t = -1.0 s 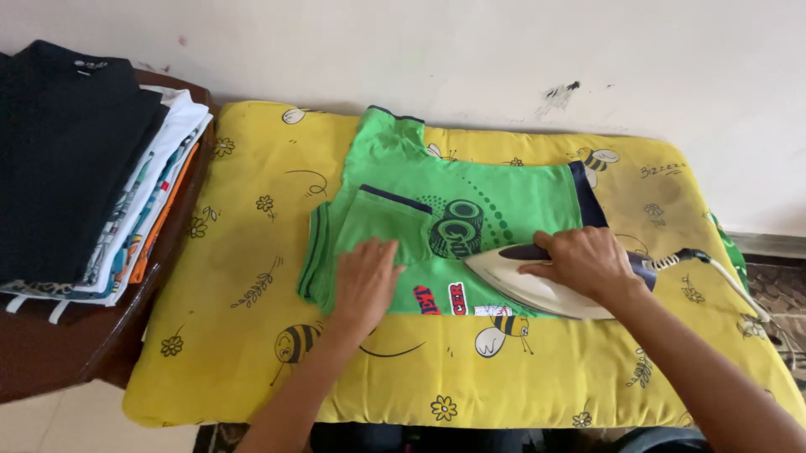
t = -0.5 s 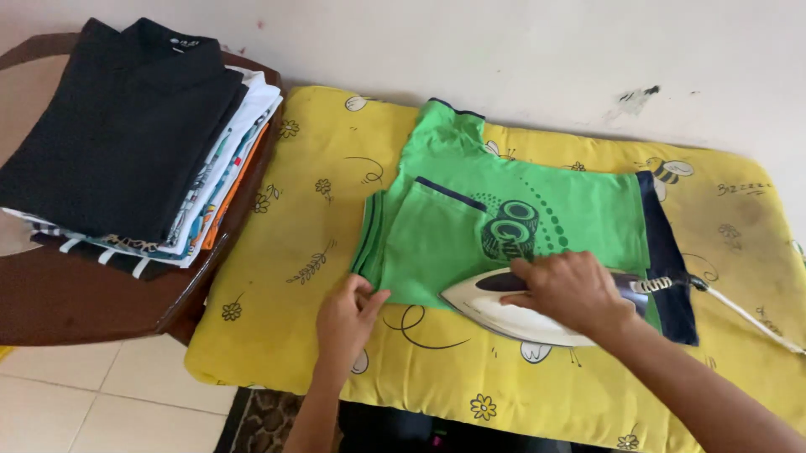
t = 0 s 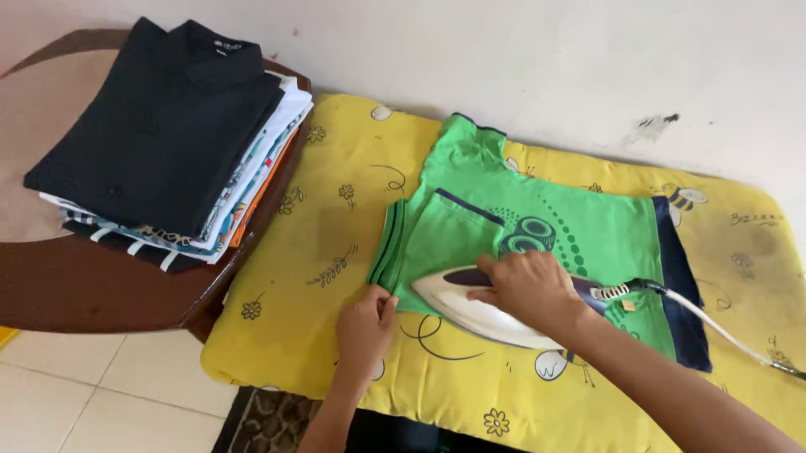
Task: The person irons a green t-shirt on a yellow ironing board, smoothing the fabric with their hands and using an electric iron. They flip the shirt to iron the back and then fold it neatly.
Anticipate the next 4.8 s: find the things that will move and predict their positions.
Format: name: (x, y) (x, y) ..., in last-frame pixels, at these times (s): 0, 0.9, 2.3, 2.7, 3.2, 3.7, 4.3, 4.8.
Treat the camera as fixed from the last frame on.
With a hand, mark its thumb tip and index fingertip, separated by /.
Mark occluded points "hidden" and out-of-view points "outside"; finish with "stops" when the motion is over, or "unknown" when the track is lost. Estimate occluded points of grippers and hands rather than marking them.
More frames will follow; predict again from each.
green t-shirt with navy trim: (529, 242) (528, 234) (540, 252) (539, 247) (536, 246) (537, 246) (516, 243) (544, 274)
cream and purple electric iron: (506, 306) (720, 356) (761, 297) stops
left hand: (396, 297)/(388, 304) (467, 334)/(445, 276) (463, 262)/(459, 243) (414, 240)/(430, 249) (410, 279)/(411, 223) (460, 307)/(467, 271) (463, 157)/(439, 123) (412, 248)/(441, 242)
right hand: (475, 292)/(497, 271) (684, 309)/(720, 315) (492, 234)/(501, 209) (474, 247)/(461, 234) (476, 301)/(447, 282) (568, 295)/(592, 260) (622, 210)/(613, 191) (695, 297)/(677, 276)

